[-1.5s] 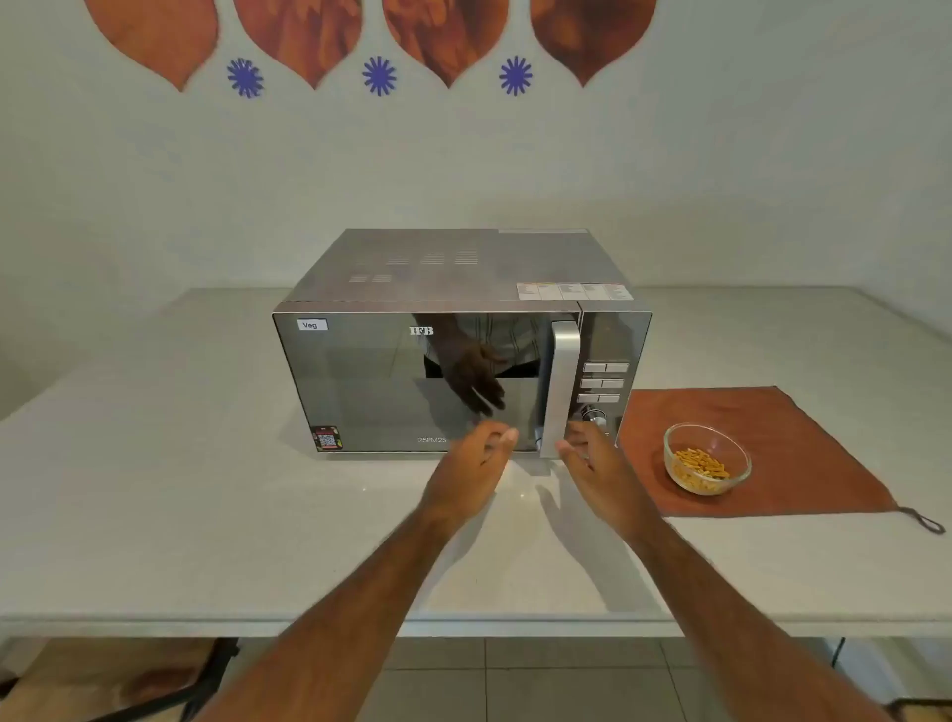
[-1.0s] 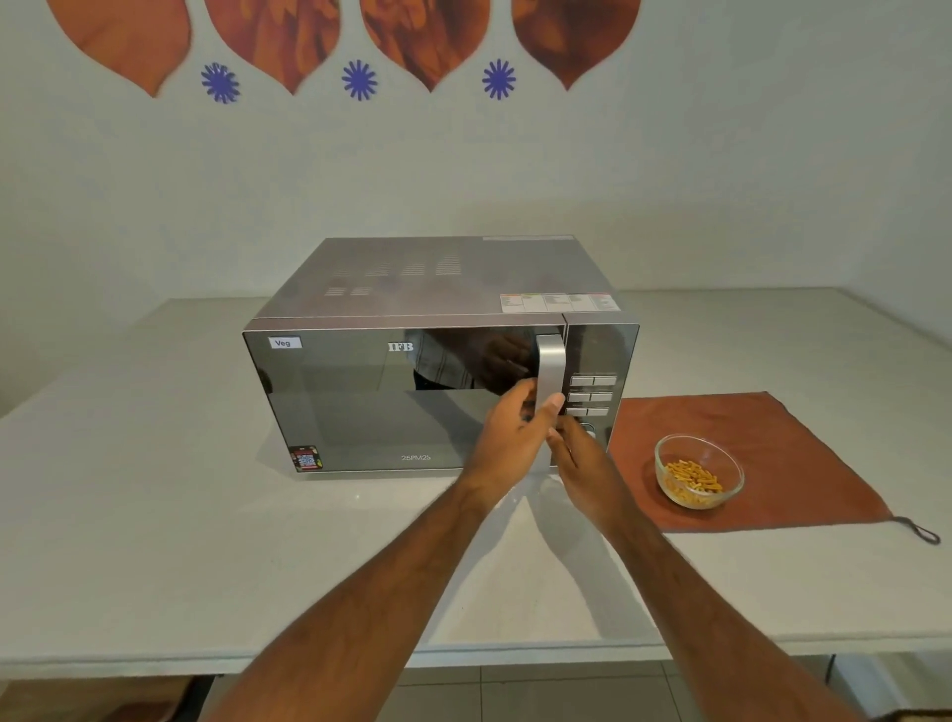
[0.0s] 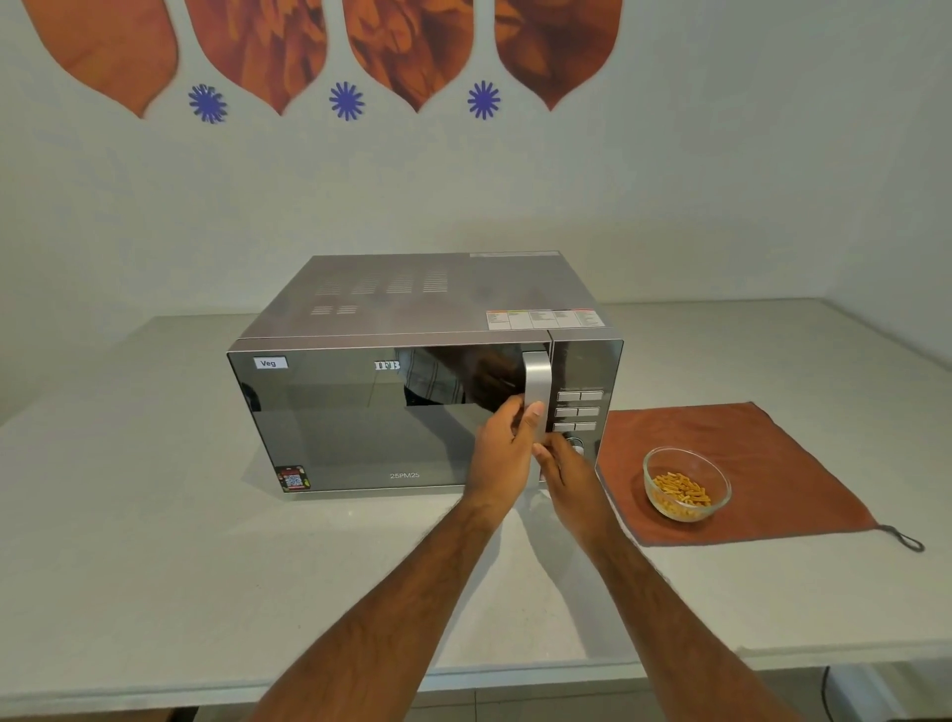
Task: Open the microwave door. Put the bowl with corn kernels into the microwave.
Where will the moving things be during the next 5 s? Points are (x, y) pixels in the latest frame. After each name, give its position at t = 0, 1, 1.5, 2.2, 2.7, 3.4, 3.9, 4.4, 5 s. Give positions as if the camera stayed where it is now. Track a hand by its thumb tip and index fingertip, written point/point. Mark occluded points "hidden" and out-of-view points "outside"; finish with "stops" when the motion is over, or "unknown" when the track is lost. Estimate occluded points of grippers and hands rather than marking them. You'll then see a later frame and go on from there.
mirrored microwave door with silver handle: (396, 418) (392, 433) (384, 452) (366, 478) (337, 500) (236, 543) (191, 549) (176, 540) (176, 540)
left hand: (537, 403)/(536, 400) (527, 460)/(529, 445) (504, 513)/(513, 506) (429, 615)/(435, 574) (262, 674)/(321, 643) outside outside outside/(29, 463) (412, 533)/(376, 468)
right hand: (538, 452)/(531, 449) (529, 507)/(522, 498) (551, 559)/(549, 563) (536, 567)/(549, 527) (535, 575)/(550, 535) (537, 578)/(552, 537) (536, 578)/(550, 535) (535, 579)/(548, 535) (528, 579)/(547, 529)

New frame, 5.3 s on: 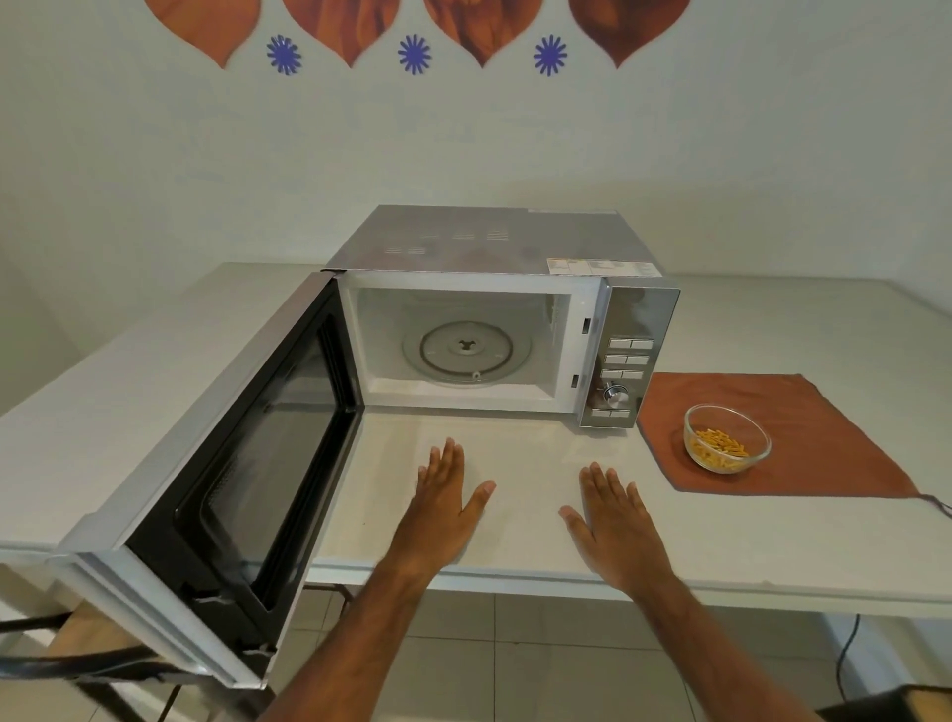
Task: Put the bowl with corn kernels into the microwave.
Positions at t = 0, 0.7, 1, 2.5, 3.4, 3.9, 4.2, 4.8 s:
glass bowl of corn kernels: (726, 441) (726, 441) (726, 441) (722, 438) (665, 448) (583, 435) (533, 421) (482, 367)
left hand: (488, 483)/(453, 441) (487, 494)/(459, 455) (526, 473)/(520, 441) (699, 436)/(689, 437) (646, 448)/(633, 438) (562, 435)/(549, 429) (511, 423)/(500, 422) (457, 369)/(446, 379)
right hand: (568, 507)/(588, 468) (575, 495)/(584, 482) (608, 460)/(608, 475) (760, 438)/(759, 443) (697, 448)/(702, 452) (614, 434)/(615, 435) (565, 422)/(566, 420) (511, 356)/(509, 364)

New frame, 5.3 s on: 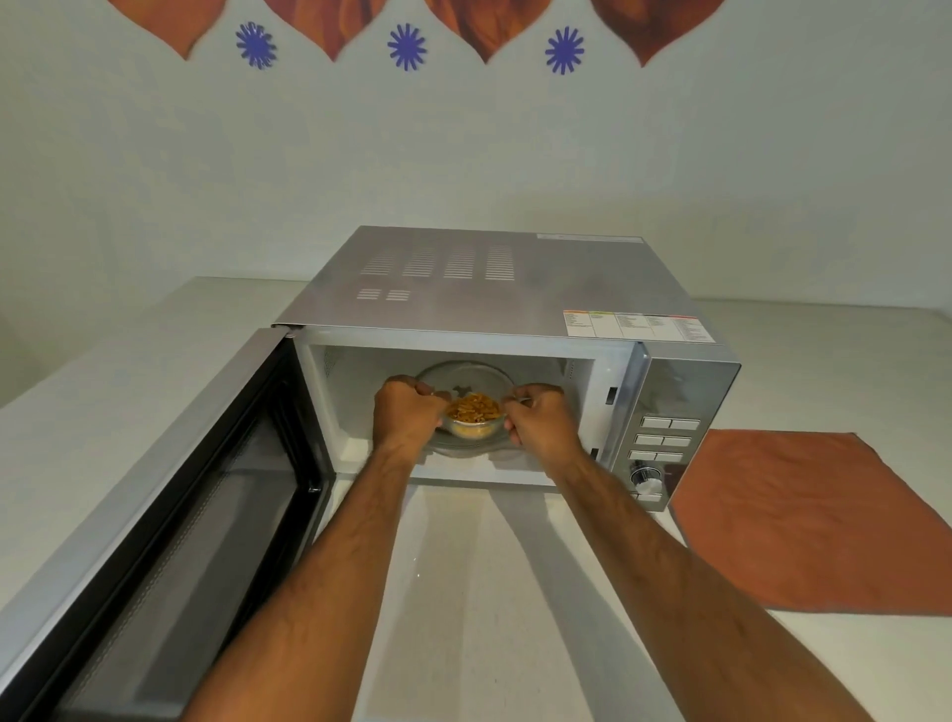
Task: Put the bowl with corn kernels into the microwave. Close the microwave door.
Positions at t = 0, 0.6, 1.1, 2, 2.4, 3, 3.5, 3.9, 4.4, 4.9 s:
mirrored microwave door with silver handle: (186, 529) (186, 529) (186, 529) (186, 529) (186, 529) (186, 529) (186, 529) (186, 529) (186, 529) (245, 550)
glass bowl of corn kernels: (474, 408) (466, 395) stops
left hand: (445, 397)/(437, 400) (432, 391)/(434, 399) (420, 370)/(432, 397) (442, 461)/(450, 462) (468, 539)/(460, 522) (497, 609)/(494, 571) (515, 597)/(513, 536) (312, 640)/(334, 541) outside outside
right hand: (505, 402)/(502, 404) (498, 387)/(494, 396) (491, 376)/(484, 388) (498, 465)/(506, 448) (523, 538)/(527, 519) (568, 612)/(598, 554) stops

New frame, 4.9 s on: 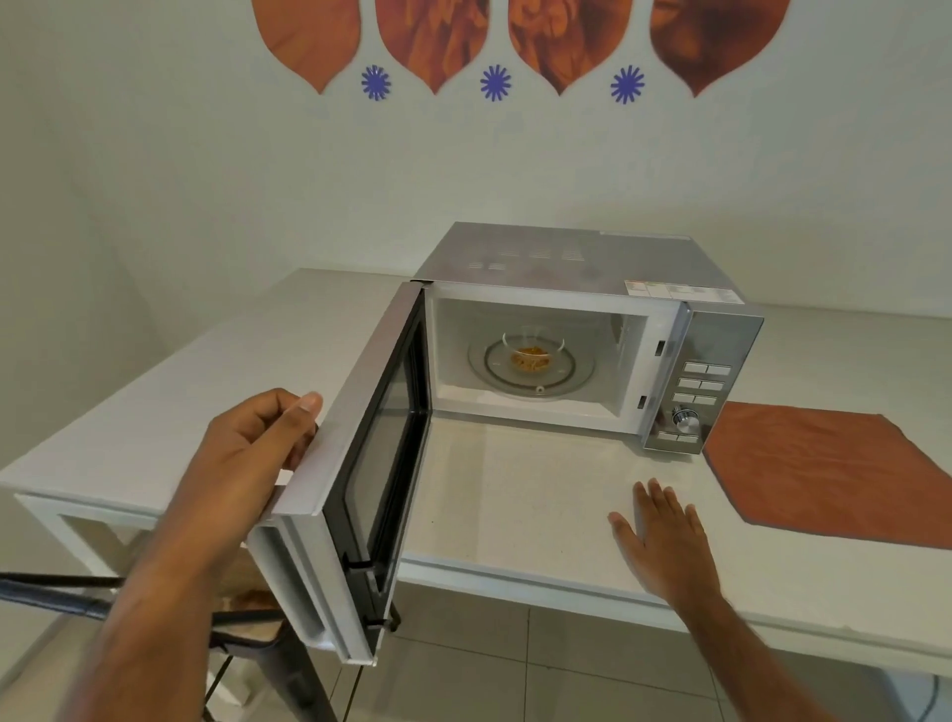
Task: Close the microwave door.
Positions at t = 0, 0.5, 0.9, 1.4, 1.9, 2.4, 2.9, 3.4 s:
mirrored microwave door with silver handle: (369, 454) (440, 437) (479, 426) (506, 414) (516, 400) (521, 386) (519, 381) (519, 378)
left hand: (309, 397)/(313, 443) (429, 434)/(430, 465) (520, 469)/(536, 487) (623, 454)/(630, 442) (664, 412)/(661, 395) (673, 379)/(665, 366) (674, 365)/(666, 361) (672, 358)/(663, 354)
right hand: (619, 516)/(642, 483) (620, 514)/(643, 482) (624, 515)/(641, 486) (640, 511)/(649, 489) (679, 465)/(677, 473) (655, 434)/(651, 426) (657, 423)/(653, 411) (659, 415)/(656, 403)

